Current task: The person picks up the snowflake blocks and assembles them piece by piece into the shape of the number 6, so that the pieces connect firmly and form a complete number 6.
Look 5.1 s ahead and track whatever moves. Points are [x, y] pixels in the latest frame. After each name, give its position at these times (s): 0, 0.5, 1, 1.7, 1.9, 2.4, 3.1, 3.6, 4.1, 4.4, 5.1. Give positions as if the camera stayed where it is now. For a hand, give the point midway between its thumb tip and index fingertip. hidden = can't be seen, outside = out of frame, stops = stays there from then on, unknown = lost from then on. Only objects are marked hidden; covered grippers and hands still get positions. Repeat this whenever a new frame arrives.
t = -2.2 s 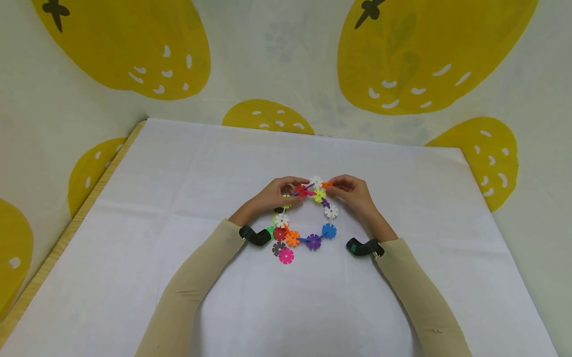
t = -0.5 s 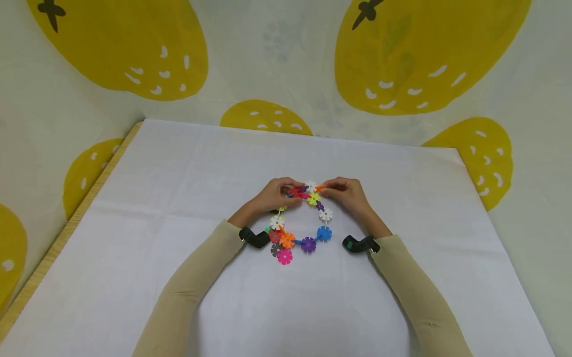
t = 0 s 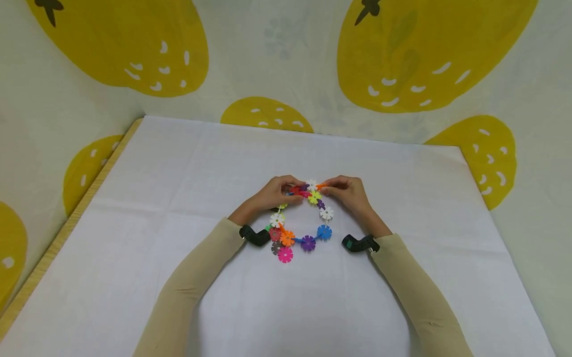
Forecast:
multicolored snowflake block assembly: [301, 214] [303, 212] [305, 211] [307, 207] stops
orange snowflake block: [322, 186] [324, 181] [324, 183] [320, 178] [319, 177] [320, 176] [321, 179] [322, 180] [321, 179] [319, 177] [317, 176]
pink snowflake block: [285, 255] [285, 255] [285, 255] [285, 255] [285, 255] [285, 255] [285, 255] [284, 253] [285, 251] [288, 251] [294, 247]
left hand: [309, 193] [310, 191] [309, 191] [307, 187] [306, 187] [307, 187] [307, 189] [307, 189] [304, 181] stops
right hand: [329, 187] [330, 182] [334, 183] [339, 193] [337, 204] [324, 230] [299, 259] [290, 258] [291, 257] [291, 257] [298, 253]

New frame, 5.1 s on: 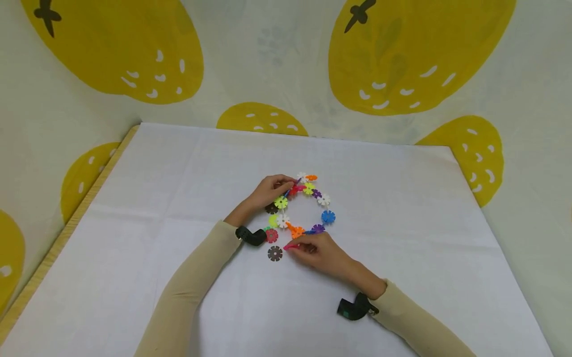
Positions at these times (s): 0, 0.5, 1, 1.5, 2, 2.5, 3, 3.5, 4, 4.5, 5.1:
multicolored snowflake block assembly: [305, 206] [306, 206] [305, 210] [306, 218] [305, 219] [305, 219] [305, 219] [305, 218] [308, 214] stops
orange snowflake block: [312, 178] [312, 174] [311, 178] [306, 183] [306, 184] [305, 186] [305, 187] [303, 183] stops
pink snowflake block: [291, 248] [303, 225] [319, 196] [322, 185] [319, 184] [315, 186] [314, 185] [313, 180] stops
right hand: [295, 253] [308, 232] [324, 201] [328, 184] [325, 179] [321, 180] [319, 179] [334, 180] [322, 195] [303, 222] [282, 256]

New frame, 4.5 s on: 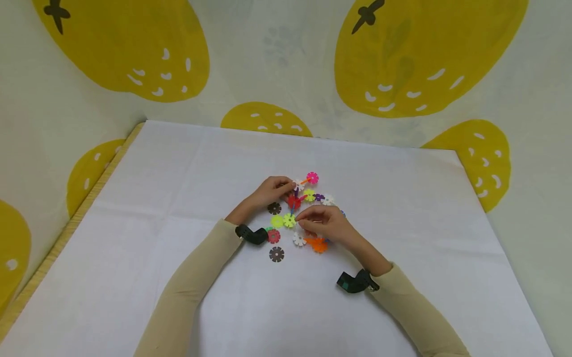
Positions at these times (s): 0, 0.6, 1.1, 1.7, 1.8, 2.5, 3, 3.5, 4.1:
orange snowflake block: [305, 181] [305, 184] [305, 183] [304, 183] [304, 183] [299, 185] [299, 187] [297, 190] [297, 192]
pink snowflake block: [312, 178] [313, 181] [313, 180] [313, 181] [312, 181] [307, 182] [307, 185] stops
dark brown snowflake block: [276, 254] [276, 254] [275, 254] [277, 257] [278, 258] [283, 251] [297, 229] [309, 207] [318, 194]
right hand: [305, 223] [284, 257] [279, 260] [281, 263] [282, 263] [289, 252] [302, 229] [316, 206] [326, 193]

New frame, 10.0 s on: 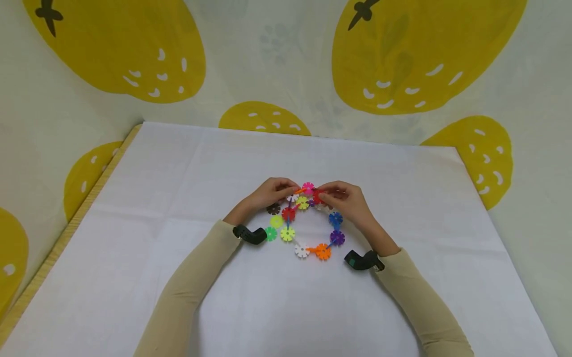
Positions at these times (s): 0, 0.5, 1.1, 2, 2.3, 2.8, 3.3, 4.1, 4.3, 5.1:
red snowflake block: [316, 195] [332, 191] [328, 190] stops
right hand: [325, 193] [341, 187] [335, 187] [333, 184] [334, 183] [344, 181] [333, 189] [288, 224] [282, 230] [274, 234]

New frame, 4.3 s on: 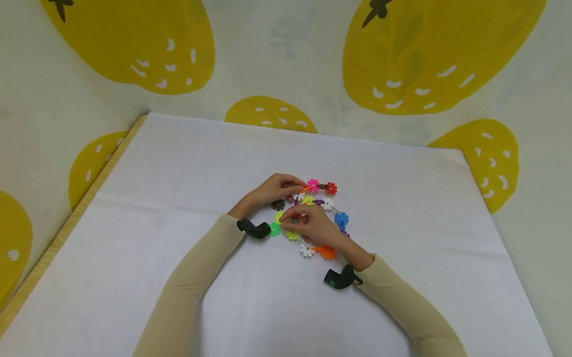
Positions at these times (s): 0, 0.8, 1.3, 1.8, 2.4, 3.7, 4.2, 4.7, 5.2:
green snowflake block: [274, 229] [276, 228] [277, 230] [279, 223] [294, 209] [343, 191] stops
right hand: [287, 226] [279, 230] [282, 233] [286, 224] [302, 209] [354, 193] stops

